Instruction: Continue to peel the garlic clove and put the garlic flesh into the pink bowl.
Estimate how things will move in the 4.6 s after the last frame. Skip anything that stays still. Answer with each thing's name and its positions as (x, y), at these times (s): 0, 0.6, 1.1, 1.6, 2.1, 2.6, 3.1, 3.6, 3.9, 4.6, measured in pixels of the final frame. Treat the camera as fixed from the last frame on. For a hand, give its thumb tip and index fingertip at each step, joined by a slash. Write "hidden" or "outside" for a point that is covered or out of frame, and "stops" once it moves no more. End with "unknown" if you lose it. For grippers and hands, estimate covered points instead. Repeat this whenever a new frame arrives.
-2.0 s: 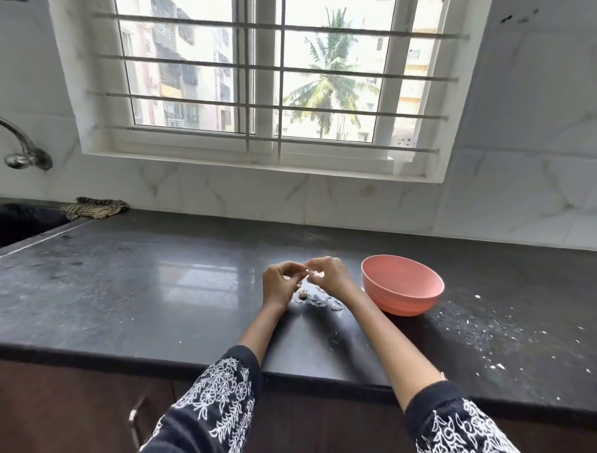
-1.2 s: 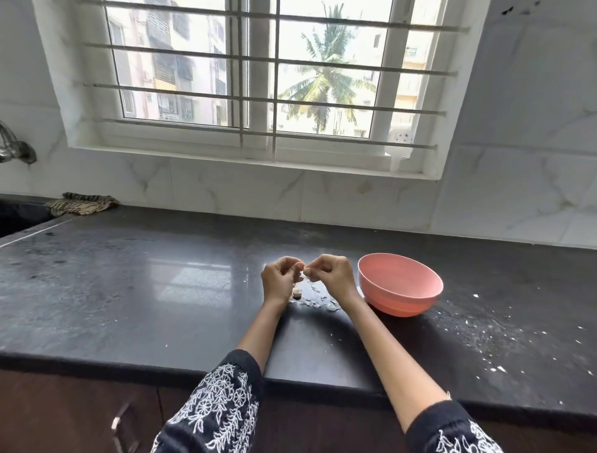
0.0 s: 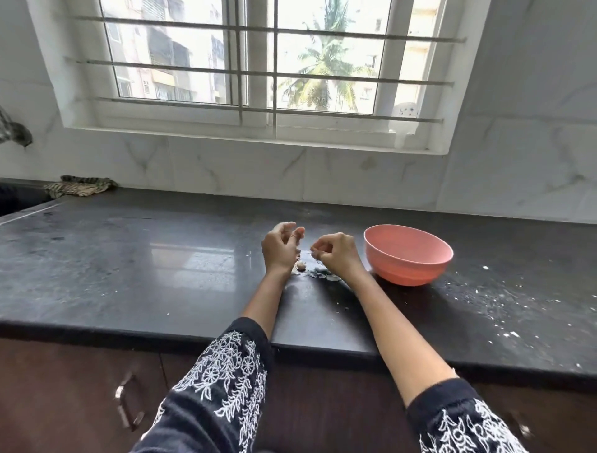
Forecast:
left hand: (300, 229)/(295, 226) (288, 231)/(291, 228) (297, 238)/(300, 233) (309, 231)/(312, 233) (315, 236)/(315, 237) (317, 239)/(315, 237) (318, 239)/(317, 238) (313, 234)/(312, 231) stops
right hand: (314, 253)/(312, 250) (311, 249)/(303, 251) (313, 241)/(316, 234) (311, 233)/(310, 236) (319, 234)/(314, 231) (319, 233)/(322, 234) (320, 234)/(320, 235) (321, 231)/(316, 232) (318, 227)/(313, 223) (310, 229)/(312, 229)

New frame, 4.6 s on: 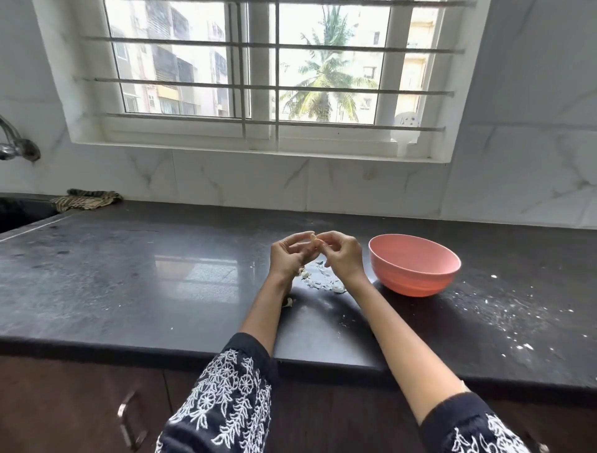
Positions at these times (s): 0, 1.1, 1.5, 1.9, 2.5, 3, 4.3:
garlic clove: (313, 239) (315, 261) (324, 242) (323, 246) (321, 252) (317, 239) (308, 239)
small garlic stem scrap: (288, 302) (295, 289) hidden hidden hidden hidden hidden
left hand: (319, 245)/(316, 238) (296, 291)/(297, 283) (283, 250)/(289, 249) (296, 257)/(303, 254) (309, 260)/(312, 249) (316, 240)/(317, 241) (306, 237)/(307, 237)
right hand: (314, 241)/(315, 241) (316, 261)/(315, 258) (331, 244)/(325, 245) (331, 252)/(324, 254) (324, 254)/(320, 254) (319, 241)/(315, 234) (317, 246)/(317, 247)

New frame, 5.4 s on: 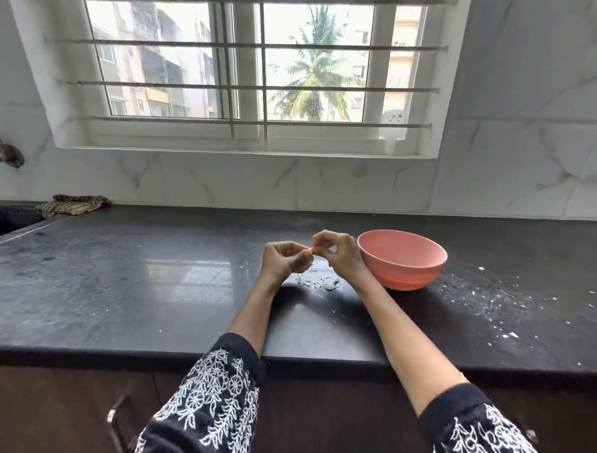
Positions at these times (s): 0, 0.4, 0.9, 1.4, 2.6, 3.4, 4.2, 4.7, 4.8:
garlic clove: (311, 250) (310, 250) (304, 238) (307, 243) (298, 237) (305, 245) (292, 235) (298, 239) (299, 240)
left hand: (310, 254)/(310, 254) (310, 252)/(310, 253) (305, 241)/(306, 241) (309, 246)/(307, 246) (295, 236)/(297, 236) (302, 248)/(304, 246) (291, 238)/(292, 236) (300, 239)/(302, 238) (301, 239)/(303, 239)
right hand: (309, 251)/(312, 250) (314, 249)/(314, 250) (307, 239)/(304, 235) (307, 243)/(310, 242) (314, 238)/(309, 243) (308, 245)/(306, 248) (315, 243)/(310, 245) (304, 238)/(301, 234) (305, 240)/(306, 241)

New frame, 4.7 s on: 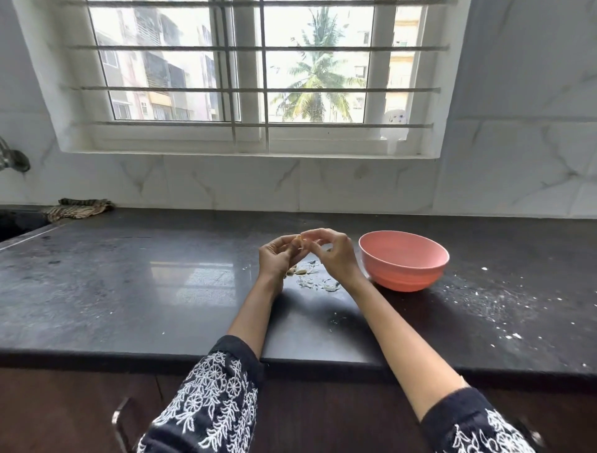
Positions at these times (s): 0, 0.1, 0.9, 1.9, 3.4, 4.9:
right hand: (304, 240)/(302, 235) (306, 242)/(306, 242) (316, 244)/(315, 247) (311, 240)/(308, 243) (316, 241)/(313, 245) (316, 246)/(311, 238)

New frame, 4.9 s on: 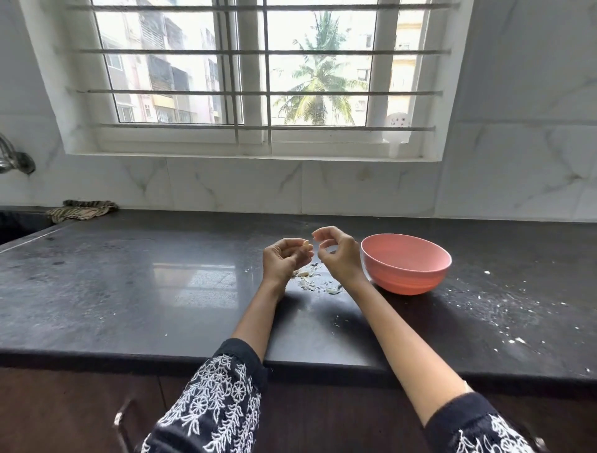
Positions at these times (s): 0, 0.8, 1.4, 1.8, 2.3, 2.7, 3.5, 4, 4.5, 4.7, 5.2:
garlic clove: (307, 245) (309, 252) (313, 250) (308, 248) (298, 239) (308, 245) (316, 250) (316, 253) (307, 247) stops
left hand: (309, 248)/(306, 246) (313, 257)/(311, 256) (315, 258)/(309, 242) (312, 242)/(303, 243) (299, 241)/(302, 238) (311, 253)/(305, 245) (313, 254)/(313, 252) (314, 258)/(315, 254) (308, 251)/(306, 248) stops
right hand: (318, 248)/(313, 240) (309, 253)/(313, 253) (313, 249)/(314, 249) (310, 247)/(312, 249) (319, 241)/(314, 239) (308, 245)/(305, 240) (318, 249)/(318, 250) (323, 252)/(322, 253) (312, 246)/(310, 249) stops

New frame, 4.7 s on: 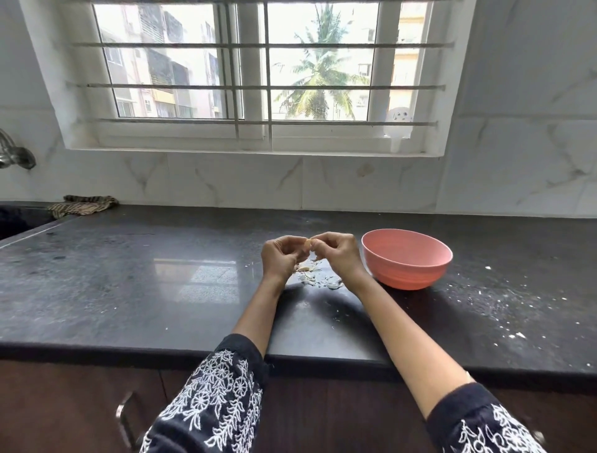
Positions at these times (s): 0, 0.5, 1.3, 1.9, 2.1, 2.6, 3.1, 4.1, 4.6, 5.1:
garlic clove: (309, 243) (310, 244) (307, 245) (305, 244) (306, 244) (310, 248) (311, 246) (296, 240) (306, 244) (308, 250)
left hand: (310, 249)/(306, 246) (311, 251)/(307, 247) (309, 249)/(304, 248) (309, 248)/(303, 246) (308, 249)/(305, 246) (309, 257)/(310, 253) (313, 253)/(306, 246) (299, 239)/(296, 235) (307, 249)/(301, 240) (300, 256)/(305, 237)
right hand: (314, 244)/(308, 246) (313, 245)/(308, 246) (308, 244)/(307, 247) (310, 243)/(306, 244) (308, 244)/(310, 244) (304, 248)/(310, 249) (311, 248)/(310, 246) (325, 239)/(320, 238) (309, 245)/(307, 246) (309, 250)/(309, 251)

